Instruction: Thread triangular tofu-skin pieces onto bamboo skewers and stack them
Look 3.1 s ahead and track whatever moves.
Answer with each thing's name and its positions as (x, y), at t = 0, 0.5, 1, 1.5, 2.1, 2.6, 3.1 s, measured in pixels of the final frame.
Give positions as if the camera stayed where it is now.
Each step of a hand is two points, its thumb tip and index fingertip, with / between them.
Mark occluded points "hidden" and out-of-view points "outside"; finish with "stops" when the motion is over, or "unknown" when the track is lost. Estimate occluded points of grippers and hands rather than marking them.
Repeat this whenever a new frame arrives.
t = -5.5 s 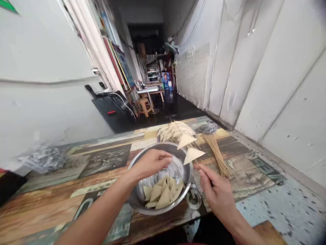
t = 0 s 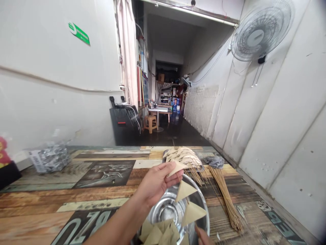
bamboo skewer with tofu-skin triangles: hidden hidden (194, 189) (186, 154) hidden hidden hidden
bamboo skewer: hidden hidden hidden hidden hidden (224, 181) (228, 159)
left hand: (175, 164)/(177, 164) (178, 166)/(181, 168) (176, 165)/(178, 164) (178, 168)/(177, 162) (185, 175)/(182, 170) (172, 217)/(167, 215) (166, 238)/(175, 234)

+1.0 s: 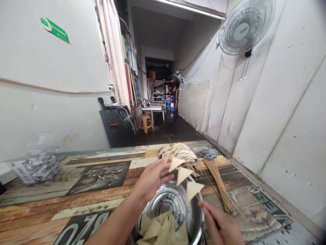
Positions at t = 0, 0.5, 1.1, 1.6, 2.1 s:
bamboo skewer with tofu-skin triangles: (188, 180) (181, 149) hidden hidden hidden
bamboo skewer: hidden hidden hidden (218, 171) (220, 151)
left hand: (169, 160)/(172, 159) (172, 163)/(171, 158) (178, 169)/(176, 165) (170, 209)/(165, 208) (165, 228)/(173, 224)
right hand: (204, 211)/(196, 205) (190, 153)/(190, 155) (222, 177)/(225, 180) (222, 176)/(221, 179) (223, 164)/(221, 166)

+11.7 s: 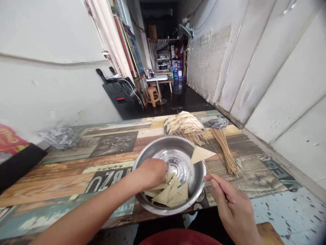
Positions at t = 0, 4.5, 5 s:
triangular tofu-skin piece: hidden (172, 140) (179, 147)
left hand: (167, 179)/(170, 175) (169, 138)/(174, 137) (177, 144)/(182, 146)

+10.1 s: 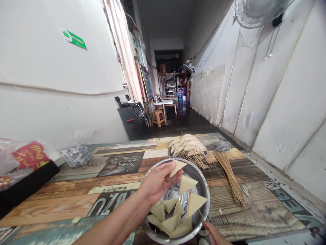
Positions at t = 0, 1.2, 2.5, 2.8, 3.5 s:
triangular tofu-skin piece: (177, 167) (185, 158) hidden hidden hidden
left hand: (175, 165)/(177, 164) (170, 163)/(177, 166) (171, 193)/(175, 188) (172, 196)/(176, 193) (173, 194)/(176, 190)

